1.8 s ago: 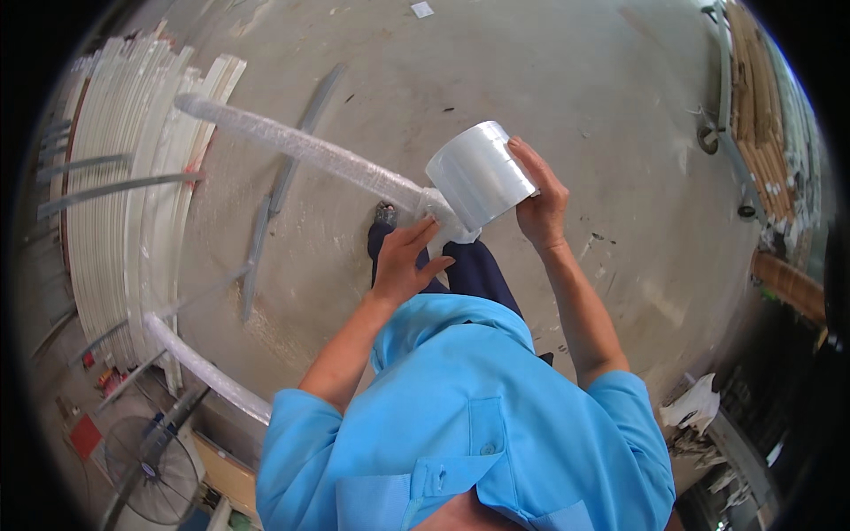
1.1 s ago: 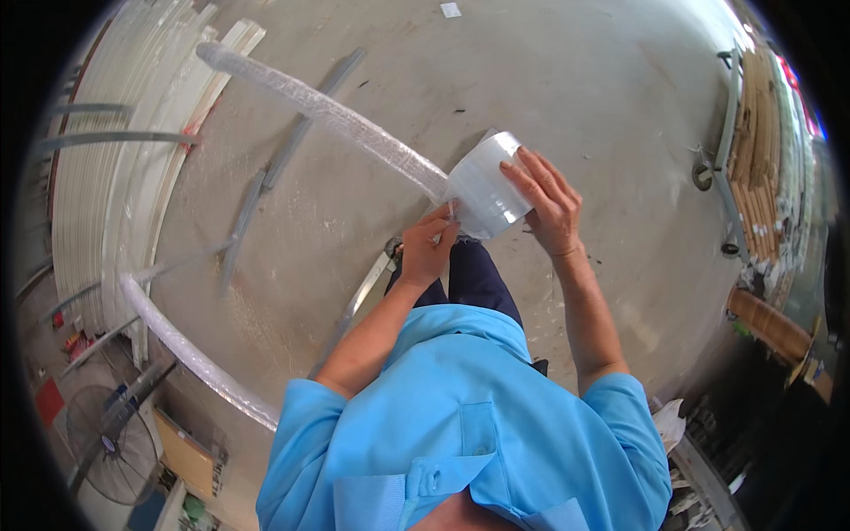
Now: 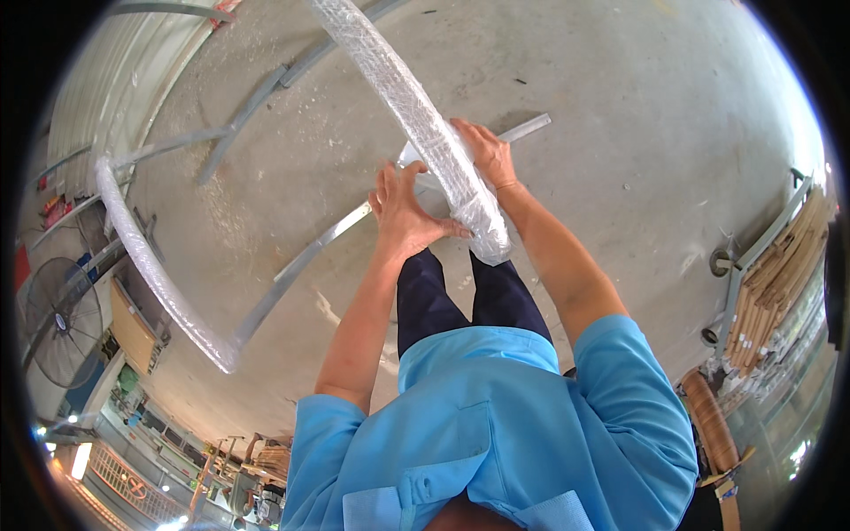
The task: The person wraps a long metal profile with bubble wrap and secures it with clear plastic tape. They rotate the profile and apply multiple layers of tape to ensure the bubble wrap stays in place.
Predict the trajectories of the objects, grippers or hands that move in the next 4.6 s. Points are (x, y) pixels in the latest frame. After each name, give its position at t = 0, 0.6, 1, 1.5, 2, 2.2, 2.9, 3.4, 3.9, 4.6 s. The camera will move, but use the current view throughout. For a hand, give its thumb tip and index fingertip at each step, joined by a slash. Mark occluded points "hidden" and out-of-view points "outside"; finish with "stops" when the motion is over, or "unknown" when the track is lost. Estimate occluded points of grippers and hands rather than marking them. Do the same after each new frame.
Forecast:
roll of clear plastic wrap: (432, 170) (418, 183) (426, 200) (423, 321) (575, 254) (581, 207) (502, 132) (511, 137) (591, 167) (585, 191)
left hand: (465, 233)/(417, 166) (466, 232)/(436, 179) (436, 228)/(426, 198) (385, 356)/(362, 314) (577, 238)/(562, 198) (602, 175)/(595, 156) (395, 194)/(385, 191) (372, 137)/(453, 147) (379, 148)/(461, 134) (484, 184)/(466, 171)
right hand: (458, 147)/(452, 120) (493, 166)/(501, 120) (474, 222)/(481, 162) (475, 216)/(476, 162) (592, 260)/(637, 195) (611, 227)/(588, 193) (530, 154)/(533, 117) (538, 162)/(545, 119) (615, 182)/(641, 154) (607, 204)/(637, 180)

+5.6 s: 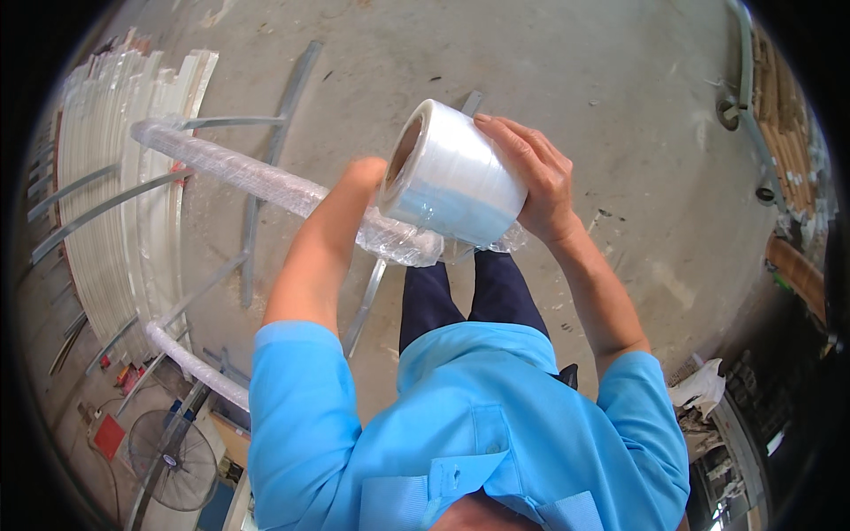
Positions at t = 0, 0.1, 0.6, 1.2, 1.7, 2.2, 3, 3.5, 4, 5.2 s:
roll of clear plastic wrap: (454, 173) (456, 174) (468, 245) (491, 212) (415, 137) (386, 227) (389, 329) (440, 220) (413, 168) (398, 224)
left hand: (387, 201)/(381, 192) (391, 200)/(386, 191) (464, 221)/(468, 220) (392, 245)/(414, 225) (408, 280)/(404, 265) (377, 257)/(349, 239) (377, 330)/(386, 314) (360, 239)/(378, 223) (397, 245)/(382, 228) (312, 217)/(354, 204)
right hand: (480, 167)/(479, 121) (484, 168)/(483, 124) (493, 246)/(481, 224) (524, 214)/(528, 185) (444, 136)/(418, 106) (405, 201)/(376, 194) (448, 212)/(402, 162) (477, 203)/(452, 168) (437, 160)/(409, 137) (426, 208)/(388, 169)

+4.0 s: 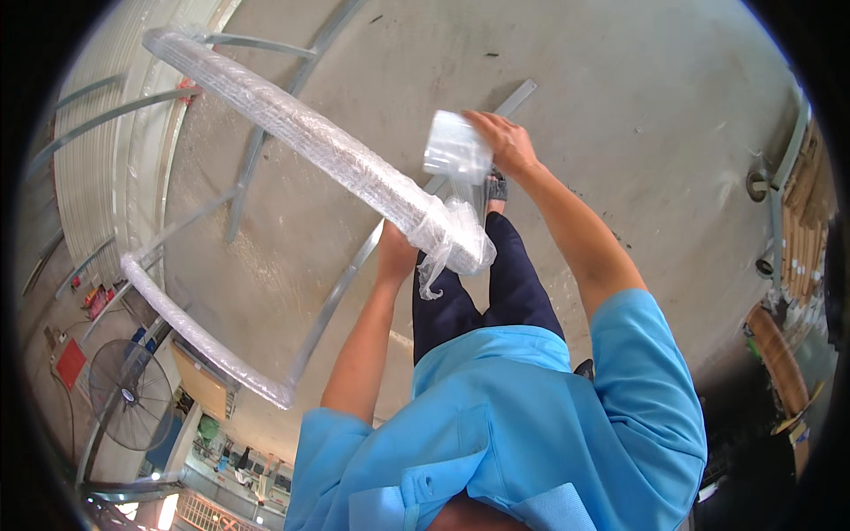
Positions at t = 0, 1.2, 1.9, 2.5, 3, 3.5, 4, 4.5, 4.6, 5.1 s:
roll of clear plastic wrap: (460, 147) (481, 241) (411, 190) (458, 209) (428, 156) (387, 254) (436, 157) (413, 157) (403, 172) (366, 241)
left hand: (423, 228)/(410, 204) (378, 206)/(425, 195) (404, 223)/(396, 194) (446, 139)/(463, 157) (388, 252)/(378, 221) (366, 235)/(367, 233) (394, 65)/(429, 96) (392, 220)/(373, 182) (389, 221)/(374, 180) (317, 200)/(362, 201)
right hand: (487, 146)/(467, 113) (509, 227)/(500, 179) (430, 183)/(408, 154) (532, 220)/(468, 187) (454, 150)/(435, 118) (444, 191)/(403, 153) (487, 142)/(446, 99) (439, 154)/(424, 126) (422, 172)/(407, 144) (484, 215)/(448, 135)

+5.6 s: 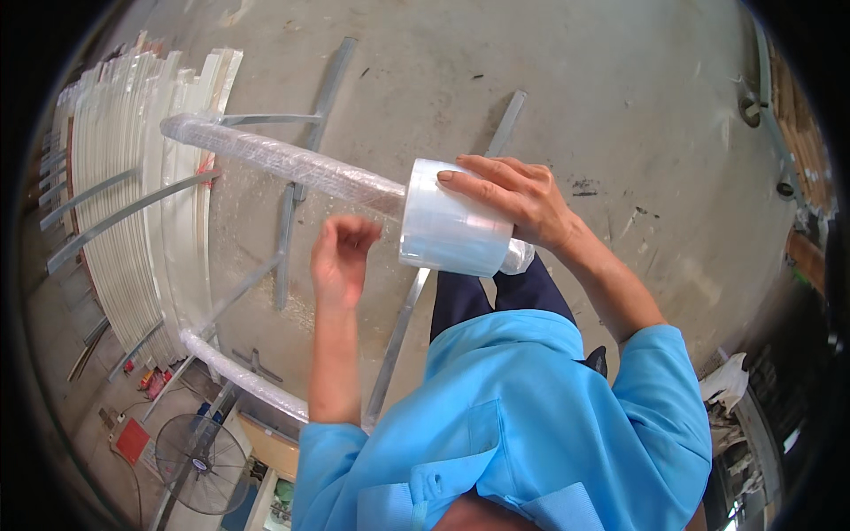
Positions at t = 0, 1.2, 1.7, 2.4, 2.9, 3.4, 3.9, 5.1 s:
roll of clear plastic wrap: (457, 218) (411, 317) (459, 136) (383, 243) (453, 168) (408, 261) (400, 144) (378, 145)
left hand: (318, 227)/(351, 226) (387, 327)/(403, 299) (358, 215)/(382, 206) (342, 211)/(376, 215) (379, 249)/(389, 232) (390, 277)/(392, 268) (344, 103)/(379, 108) (327, 88)/(374, 108)
right hand: (470, 210)/(445, 179) (494, 220)/(455, 150) (483, 139)/(453, 105) (481, 203)/(424, 132) (479, 163)/(455, 134) (468, 209)/(433, 175) (433, 137)/(376, 116) (421, 139)/(352, 115)

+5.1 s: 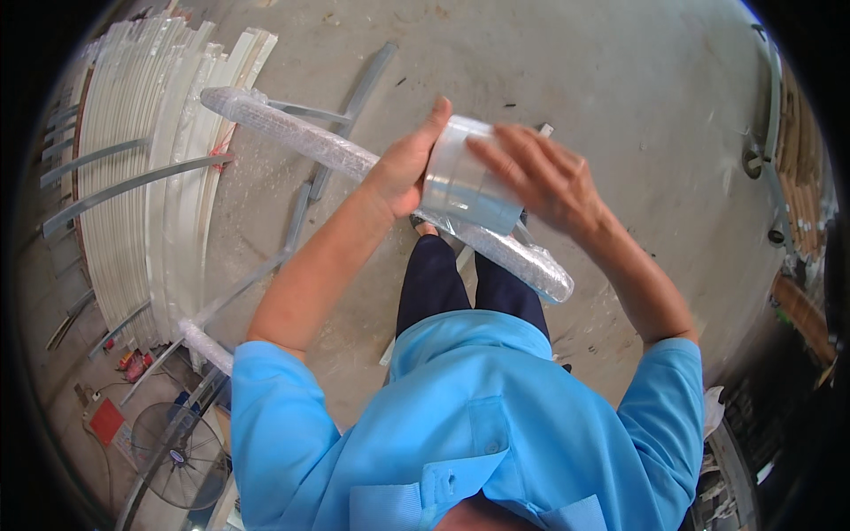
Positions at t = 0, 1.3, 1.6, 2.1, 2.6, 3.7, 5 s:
roll of clear plastic wrap: (475, 175) (479, 131) (441, 235) (420, 185) (461, 178) (479, 116) (492, 133)
left hand: (440, 107)/(470, 136) (418, 133)/(425, 133) (427, 272)/(421, 241) (385, 164)/(408, 168) (413, 236)/(417, 216) (395, 173)/(408, 171) (388, 165)/(387, 163)
right hand: (506, 175)/(470, 144) (508, 139)/(488, 101) (470, 223)/(453, 202) (498, 183)/(440, 127) (488, 179)/(464, 144) (505, 129)/(480, 88) (512, 116)/(482, 90)

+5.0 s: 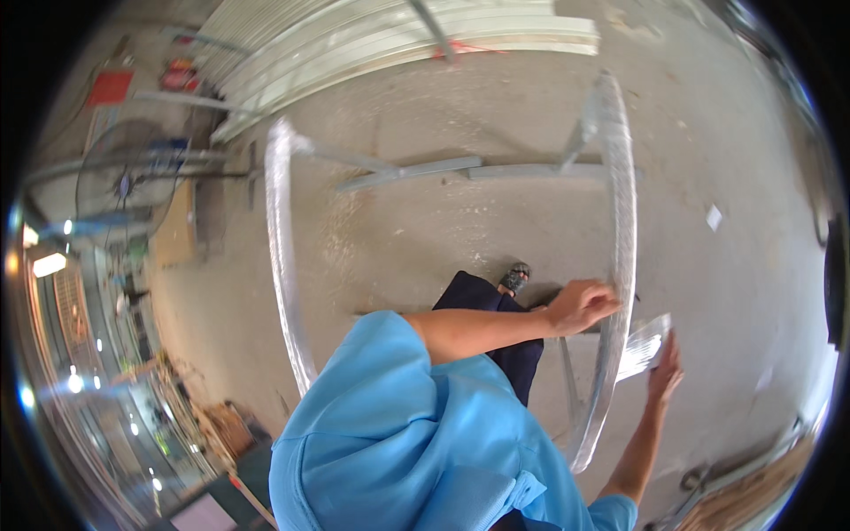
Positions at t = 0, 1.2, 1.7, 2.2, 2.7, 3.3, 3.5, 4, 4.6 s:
roll of clear plastic wrap: (643, 346) (613, 364) (585, 326) (600, 357) (628, 316) (556, 310) (547, 307) (553, 304) (649, 330)
left hand: (614, 319)/(608, 308) (619, 345)/(609, 346) (536, 322)/(549, 299) (601, 362)/(586, 338) (623, 218)/(604, 198) (611, 203)/(597, 186) (611, 217)/(602, 188) (538, 309)/(550, 271) (664, 322)/(653, 313)
right hand: (659, 353)/(672, 328) (614, 387)/(644, 356) (602, 324)/(604, 309) (630, 371)/(660, 312) (638, 330)/(654, 302) (581, 316)/(584, 297) (571, 315)/(574, 301) (570, 317)/(567, 305) (641, 372)/(682, 331)

